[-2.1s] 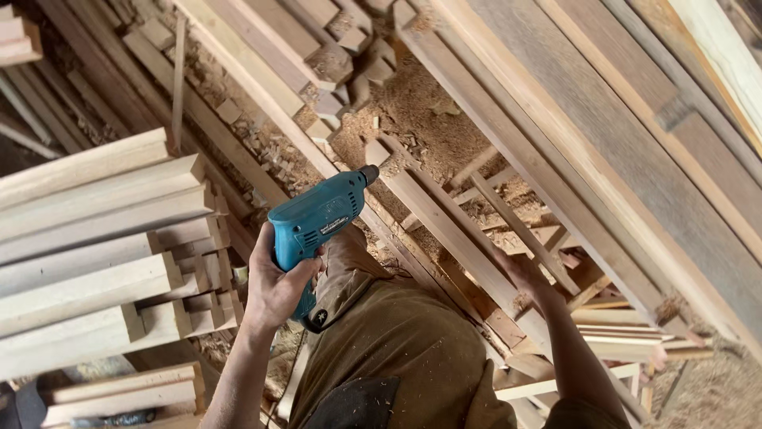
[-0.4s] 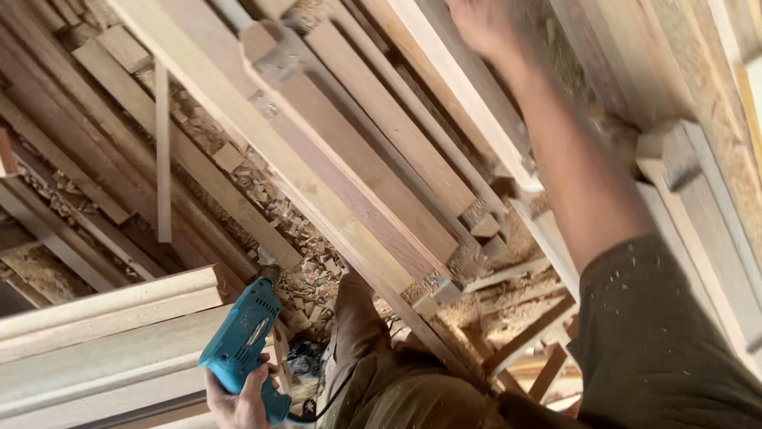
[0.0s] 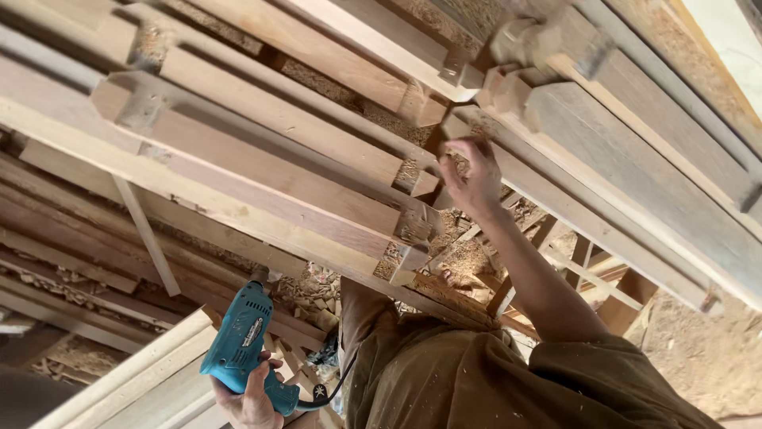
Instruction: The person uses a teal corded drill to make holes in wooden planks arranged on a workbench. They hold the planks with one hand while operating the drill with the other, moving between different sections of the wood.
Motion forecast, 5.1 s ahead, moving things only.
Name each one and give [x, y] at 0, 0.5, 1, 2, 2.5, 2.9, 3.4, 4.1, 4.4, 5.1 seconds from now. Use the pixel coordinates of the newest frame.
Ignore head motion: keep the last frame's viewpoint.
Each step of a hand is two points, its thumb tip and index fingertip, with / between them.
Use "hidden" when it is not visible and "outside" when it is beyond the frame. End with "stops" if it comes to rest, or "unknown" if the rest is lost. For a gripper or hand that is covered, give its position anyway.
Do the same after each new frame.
teal corded drill: [240, 340] [245, 349] [239, 345] [370, 410] outside outside outside outside outside [561, 415]
short notched wooden plank: [369, 33] [357, 29] [360, 11] [360, 11] [360, 11] [360, 11] hidden hidden hidden hidden
long greyish notched wooden plank: [673, 203] [673, 203] [673, 203] [751, 273] [759, 282] [748, 282] [738, 319] [648, 352] [629, 344] [627, 369]
long pale notched wooden plank: [697, 149] [697, 149] [697, 149] [697, 149] [697, 149] [697, 149] [697, 149] [697, 149] [674, 167] [623, 206]
left hand: [264, 362]/[231, 346] [268, 371]/[229, 361] [263, 371]/[228, 357] [390, 428]/[357, 410] outside outside outside outside outside outside
right hand: [447, 155]/[449, 145] [385, 68]/[415, 5] [367, 39]/outside [654, 239]/[681, 206] [674, 238]/[711, 220] [694, 247]/[715, 223] [680, 257]/[686, 232] [579, 330]/[610, 293] [566, 337]/[588, 298] [639, 250]/[685, 221]

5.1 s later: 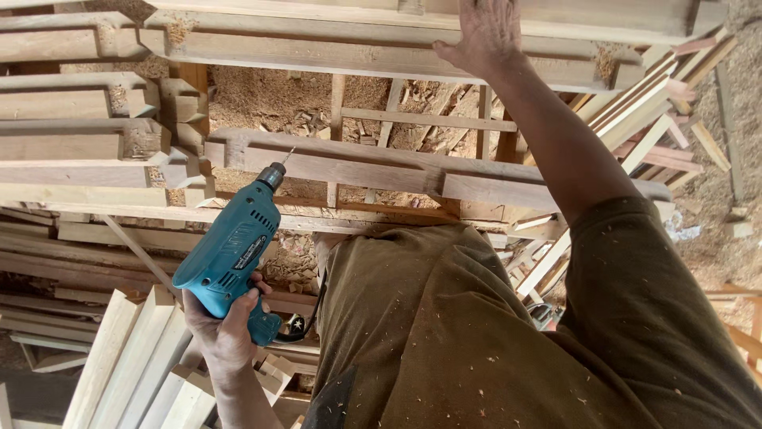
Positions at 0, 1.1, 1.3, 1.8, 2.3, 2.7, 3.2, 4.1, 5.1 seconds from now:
teal corded drill: [232, 244] [227, 237] [232, 229] [248, 217] [258, 209] [277, 193] [307, 174] [352, 178] [434, 163]
long pale notched wooden plank: [417, 11] [403, 116] [406, 128] [406, 149] [416, 149] [429, 145] [473, 137] [473, 137] [478, 145]
left hand: [253, 292]/[219, 262] [246, 278]/[212, 247] [250, 272]/[218, 240] [261, 261]/[236, 228] [273, 255]/[245, 220] [288, 240]/[262, 202] [314, 223]/[291, 183] [346, 222]/[334, 181] [414, 194]/[421, 150]
right hand: [436, 48]/outside [427, 117]/[434, 102] [427, 130]/[432, 117] [437, 168]/[453, 130] [630, 142]/[641, 156] [613, 155]/[623, 179] [723, 171]/[711, 178] [652, 159]/[673, 155] [492, 118]/[499, 125]

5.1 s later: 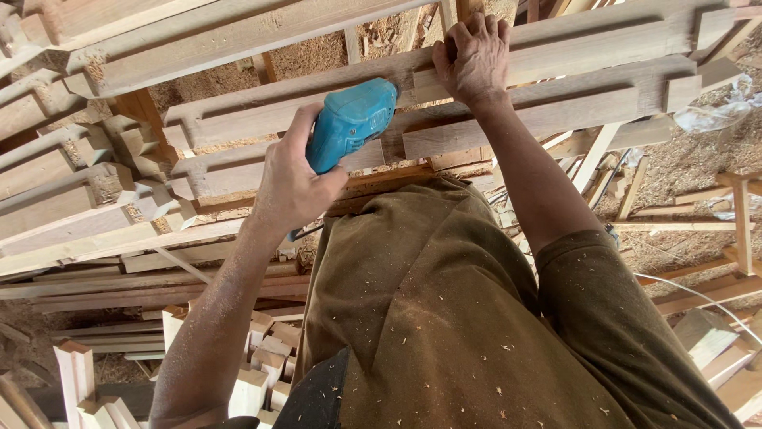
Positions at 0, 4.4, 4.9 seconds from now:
teal corded drill: [351, 123] [394, 77] [387, 79]
long pale notched wooden plank: [407, 81] [423, 84] [417, 82]
left hand: [339, 167]/[331, 112] [374, 122]/[371, 54] [372, 123]/[371, 52]

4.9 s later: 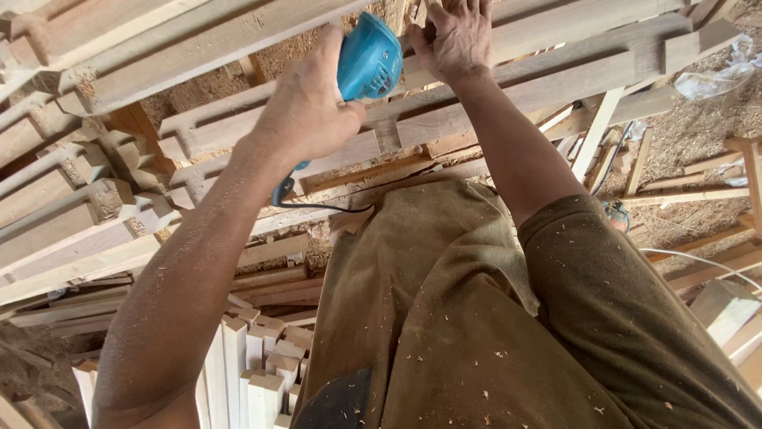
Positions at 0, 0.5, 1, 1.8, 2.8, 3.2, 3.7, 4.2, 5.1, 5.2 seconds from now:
teal corded drill: [368, 62] [349, 120] [349, 132] [355, 130] [365, 128] stops
long pale notched wooden plank: [401, 65] [395, 63] [390, 67] [388, 66] stops
left hand: [357, 108]/[349, 36] [340, 167]/[332, 97] [339, 173]/[331, 113] [340, 173]/[335, 106] [344, 173]/[335, 119] [348, 169]/[335, 114] stops

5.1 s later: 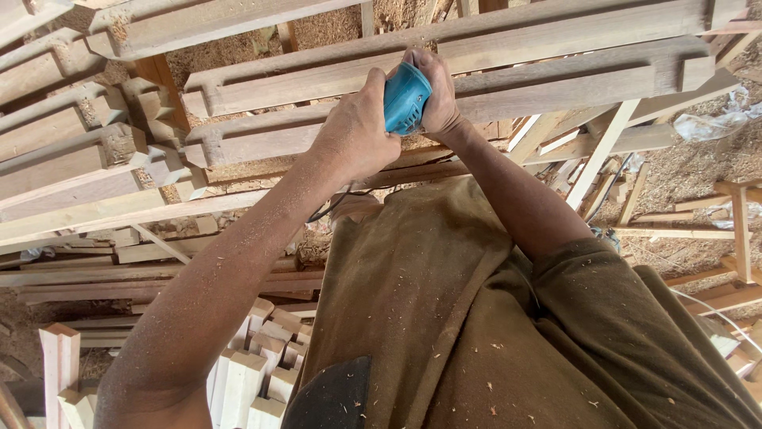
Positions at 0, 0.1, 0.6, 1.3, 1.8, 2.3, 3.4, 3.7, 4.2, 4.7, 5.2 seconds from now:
teal corded drill: [405, 99] [405, 98] [403, 98] [406, 101] [410, 115] [397, 104] [139, 243] [167, 231] [177, 218] [172, 211] [174, 208]
long greyish notched wooden plank: [464, 98] [464, 98] [464, 98] [464, 98] [464, 98] [435, 101] [335, 113] [314, 107] [322, 97] [324, 87] [330, 82]
left hand: [389, 136]/[383, 87] [388, 138]/[382, 87] [389, 139]/[380, 86] [391, 143]/[385, 93] [394, 153]/[389, 104] [377, 156]/[373, 99] [142, 283]/[109, 254] [174, 269]/[138, 234] [181, 260]/[148, 223] [175, 258]/[139, 215] [174, 254]/[142, 215]
right hand: [401, 76]/[406, 61] [398, 76]/[407, 53] [405, 67]/[401, 56] [406, 78]/[406, 60] [468, 52]/[454, 56] [446, 58]/[439, 58] [305, 167]/[295, 134] [307, 171]/[296, 127] [308, 178]/[299, 122] stops

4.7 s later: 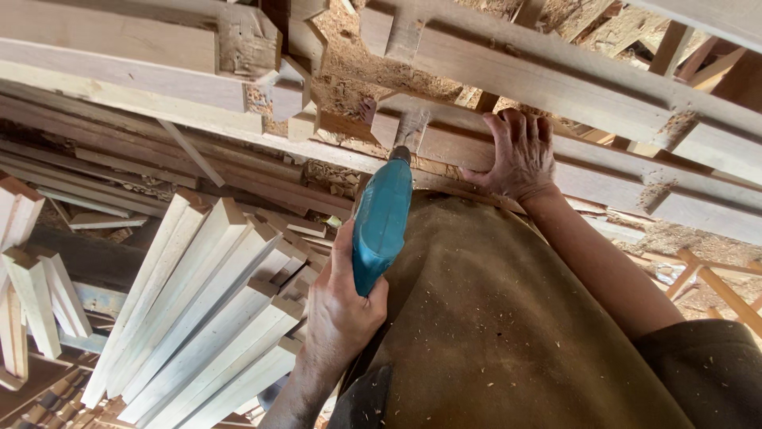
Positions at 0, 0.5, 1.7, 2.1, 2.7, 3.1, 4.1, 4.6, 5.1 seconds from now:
teal corded drill: [382, 220] [382, 215] [389, 192] [391, 185] [390, 195] [381, 207] [396, 187] [401, 186] [398, 201]
long greyish notched wooden plank: [655, 191] [653, 178] [649, 152] [645, 147] [653, 164] [649, 166] [659, 162] [666, 171] [669, 166]
left hand: [374, 275]/[344, 213] [374, 270]/[345, 212] [387, 251]/[356, 186] [387, 242]/[360, 178] [385, 254]/[352, 191] [377, 267]/[345, 204] [395, 242]/[366, 182] [398, 240]/[366, 179] [394, 268]/[359, 202]

